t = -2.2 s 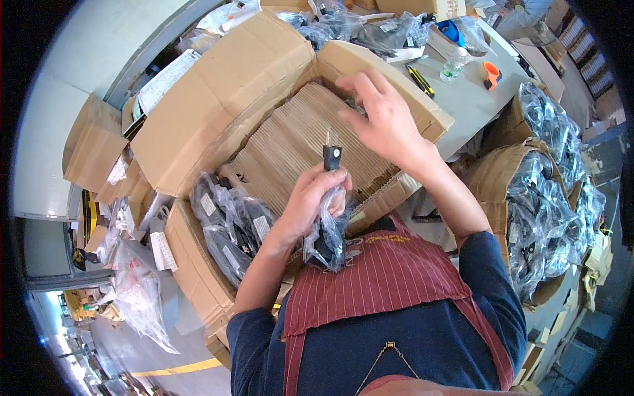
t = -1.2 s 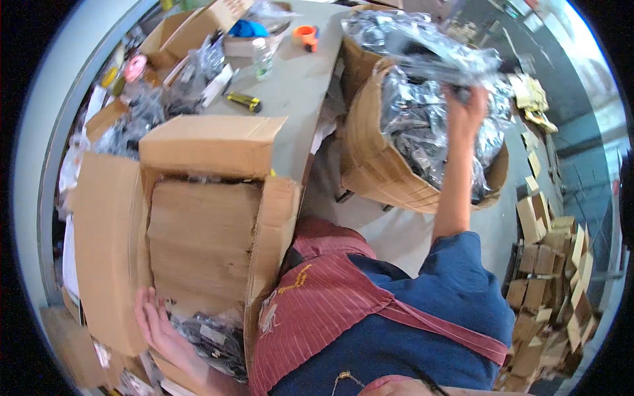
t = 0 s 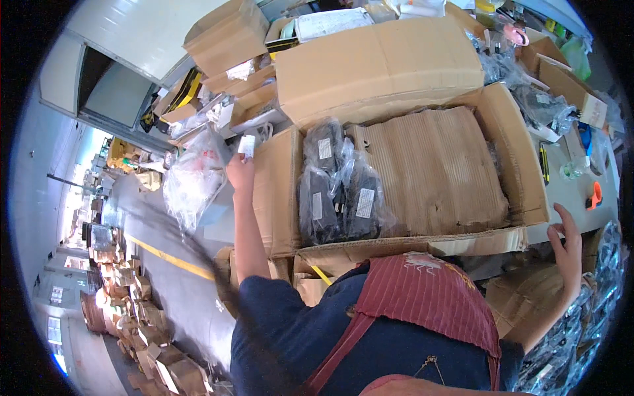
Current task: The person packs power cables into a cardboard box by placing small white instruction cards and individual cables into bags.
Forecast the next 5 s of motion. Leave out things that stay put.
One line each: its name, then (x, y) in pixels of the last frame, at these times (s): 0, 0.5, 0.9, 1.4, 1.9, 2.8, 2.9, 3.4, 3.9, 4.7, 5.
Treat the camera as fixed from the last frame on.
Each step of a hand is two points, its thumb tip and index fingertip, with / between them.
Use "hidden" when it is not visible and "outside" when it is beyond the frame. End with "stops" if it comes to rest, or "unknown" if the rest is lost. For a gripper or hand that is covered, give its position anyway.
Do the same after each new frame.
white sticker sheet: (247, 148) (424, 208) (447, 208) (452, 208) (445, 209) (438, 214) (438, 215) (439, 217) (440, 216) (437, 217) (435, 219)
left hand: (251, 160)/(245, 157) (410, 202)/(427, 193) (442, 195)/(444, 188) (451, 191)/(448, 184) (447, 188)/(442, 180) (444, 192)/(442, 190) (444, 191)/(442, 190) (444, 193)/(445, 192) (444, 193)/(443, 193) (441, 195)/(441, 195) (440, 196)/(440, 197)
right hand: (553, 231)/(558, 206) (460, 221)/(452, 191) (463, 219)/(467, 203) (470, 198)/(470, 191) (470, 200)/(468, 187) (463, 205)/(461, 192) (462, 205)/(460, 192) (457, 211)/(458, 199) (457, 213)/(458, 198) (458, 216)/(456, 201) (455, 222)/(456, 214)

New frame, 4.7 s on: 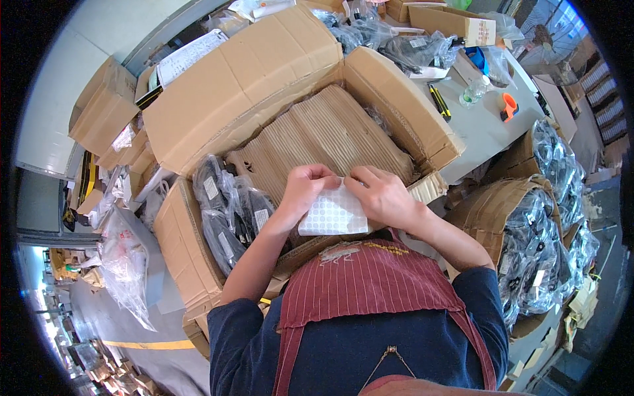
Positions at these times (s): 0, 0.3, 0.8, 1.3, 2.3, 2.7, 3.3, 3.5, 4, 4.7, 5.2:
white sticker sheet: (334, 211) (332, 213) (336, 190) (329, 157) stops
black power cable in clear plastic bag: (212, 185) (212, 185) (212, 185) (212, 185) (225, 197) (229, 192) (234, 201) (256, 228) (328, 261) (326, 259) (401, 272)
left hand: (336, 183)/(337, 183) (336, 184)/(337, 184) (324, 167)/(325, 166) (227, 152)/(224, 142) (210, 194)/(194, 185) (246, 208)/(262, 206) (232, 158)/(228, 151) (234, 127)/(237, 132) (355, 172)/(356, 181) (358, 171)/(355, 180) (378, 197)/(374, 206)
right hand: (361, 196)/(352, 182) (360, 203)/(357, 195) (383, 162)/(372, 152) (401, 151)/(395, 138) (401, 152)/(395, 138) (403, 151)/(397, 139) (401, 153)/(397, 144) (397, 154)/(393, 149) (383, 164)/(381, 155) (371, 169)/(384, 164) (390, 204)/(385, 197)

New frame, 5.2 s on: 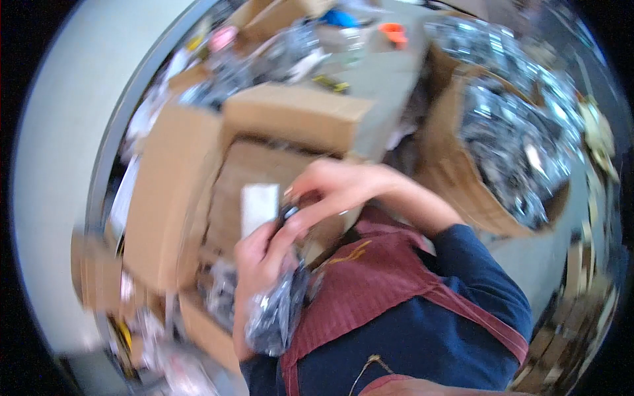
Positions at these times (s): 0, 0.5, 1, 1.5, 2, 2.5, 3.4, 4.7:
black power cable in clear plastic bag: (275, 302) (326, 261) (521, 127) hidden hidden hidden hidden hidden
black power cable in clear plastic bag: (212, 302) (212, 302) (212, 302) (212, 302) (237, 291) (214, 305) (198, 317) (462, 80)
left hand: (288, 226)/(298, 231) (316, 184)/(318, 169) (235, 194)/(242, 186) (205, 250)/(208, 246) (218, 259)/(212, 268) (204, 266)/(214, 259) (212, 262)/(230, 256) (207, 218)/(206, 188)
right hand: (296, 227)/(299, 219) (387, 174)/(402, 160) (534, 130)/(553, 141) (406, 177)/(415, 179) (351, 175)/(354, 170) (294, 198)/(291, 199) (216, 247)/(207, 247) (522, 41)/(514, 49)

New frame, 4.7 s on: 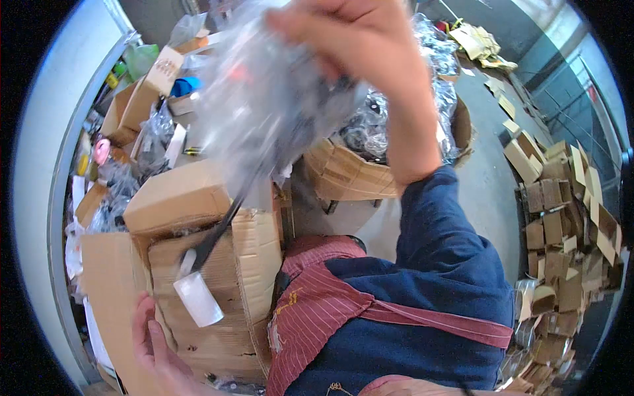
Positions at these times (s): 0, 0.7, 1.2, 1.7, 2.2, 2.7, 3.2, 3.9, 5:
black power cable in clear plastic bag: outside outside (250, 394) outside (200, 379) (211, 366) (220, 363) (197, 349) (391, 106)
left hand: (148, 328)/(136, 303) (177, 367)/(176, 368) (223, 378)/(220, 385) (221, 389)/outside (188, 363)/(183, 350) (189, 336)/(195, 333) (189, 333)/(190, 324) (184, 339)/(167, 323) (161, 309)/(156, 295)
right hand: (282, 22)/(284, 36) (277, 167)/(285, 176) (197, 263)/(206, 266) (178, 284)/(171, 285) (182, 330)/(149, 316) (175, 332)/(146, 337) (180, 334)/(153, 339) (213, 344)/(195, 333) (426, 144)/(429, 138)

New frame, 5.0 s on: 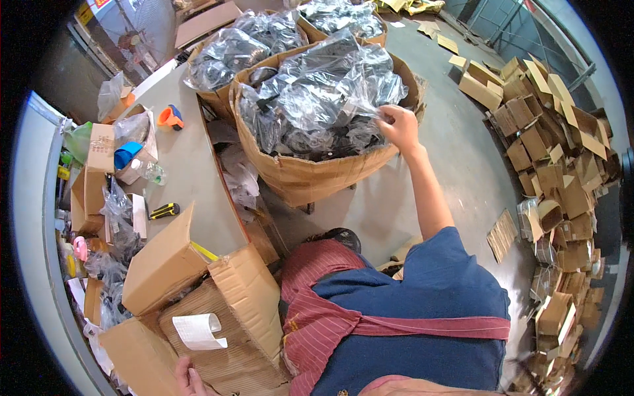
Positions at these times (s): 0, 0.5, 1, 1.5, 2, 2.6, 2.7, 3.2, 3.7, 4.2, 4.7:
white sticker sheet: (199, 332) (199, 332) (199, 332) (199, 332) (199, 332) (199, 332) (199, 332) (199, 332) (199, 332) (199, 331) (220, 335)
black power cable in clear plastic bag: (327, 94) (317, 111) (317, 111) (329, 125) (334, 126) (334, 126) (334, 126) (334, 126) hidden hidden hidden
left hand: (190, 372)/(181, 361) (194, 359)/(187, 346) (211, 375)/(209, 366) (200, 374)/(194, 363) (202, 356)/(195, 344) (196, 374)/(189, 365) (209, 384)/(200, 377) (193, 368)/(183, 363) outside (225, 342)/(216, 355) (238, 365)/(210, 365)
right hand: (378, 118)/(379, 111) (367, 84)/(369, 81) (384, 115)/(387, 112) (329, 119)/(325, 101) (297, 138)/(302, 117) (314, 80)/(306, 53) (322, 81)/(307, 63) (281, 66)/(247, 72) (261, 86)/(248, 75) (244, 102)/(233, 88) (218, 324)/(203, 326)

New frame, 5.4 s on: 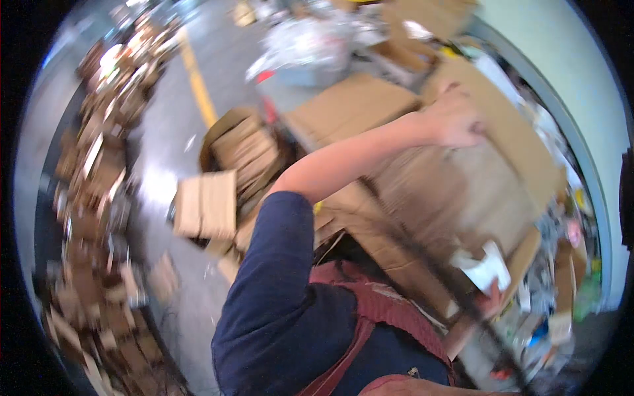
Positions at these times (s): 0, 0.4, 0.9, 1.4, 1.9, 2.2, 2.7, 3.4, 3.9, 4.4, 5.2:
white sticker sheet: (485, 269) (507, 243) (496, 255) (471, 238) (476, 234) (479, 225) (444, 224) (444, 214) (432, 224) (442, 200) (445, 190)
corrugated cardboard divider sheet: (456, 203) (268, 108) (226, 182) (308, 183) (308, 183) (308, 183) (308, 183) (308, 183) hidden hidden hidden
left hand: (475, 138)/(471, 130) (192, 133)/(196, 133) (199, 206)/(198, 207) (322, 90)/(329, 83) (457, 220)/(470, 213) (469, 218)/(475, 213) (436, 242)/(446, 241) (441, 197)/(451, 195) (430, 207)/(438, 205) (431, 186)/(437, 184) (437, 173)/(444, 169)
right hand: (495, 282)/(497, 275) (511, 264)/(514, 252) (507, 266)/(511, 259) (468, 253)/(479, 244) (468, 254)/(470, 242) (483, 272)/(507, 257) (440, 247)/(461, 229) (450, 226)/(469, 203) (447, 179)/(459, 182) (447, 189)/(466, 183) (456, 193)/(462, 182)

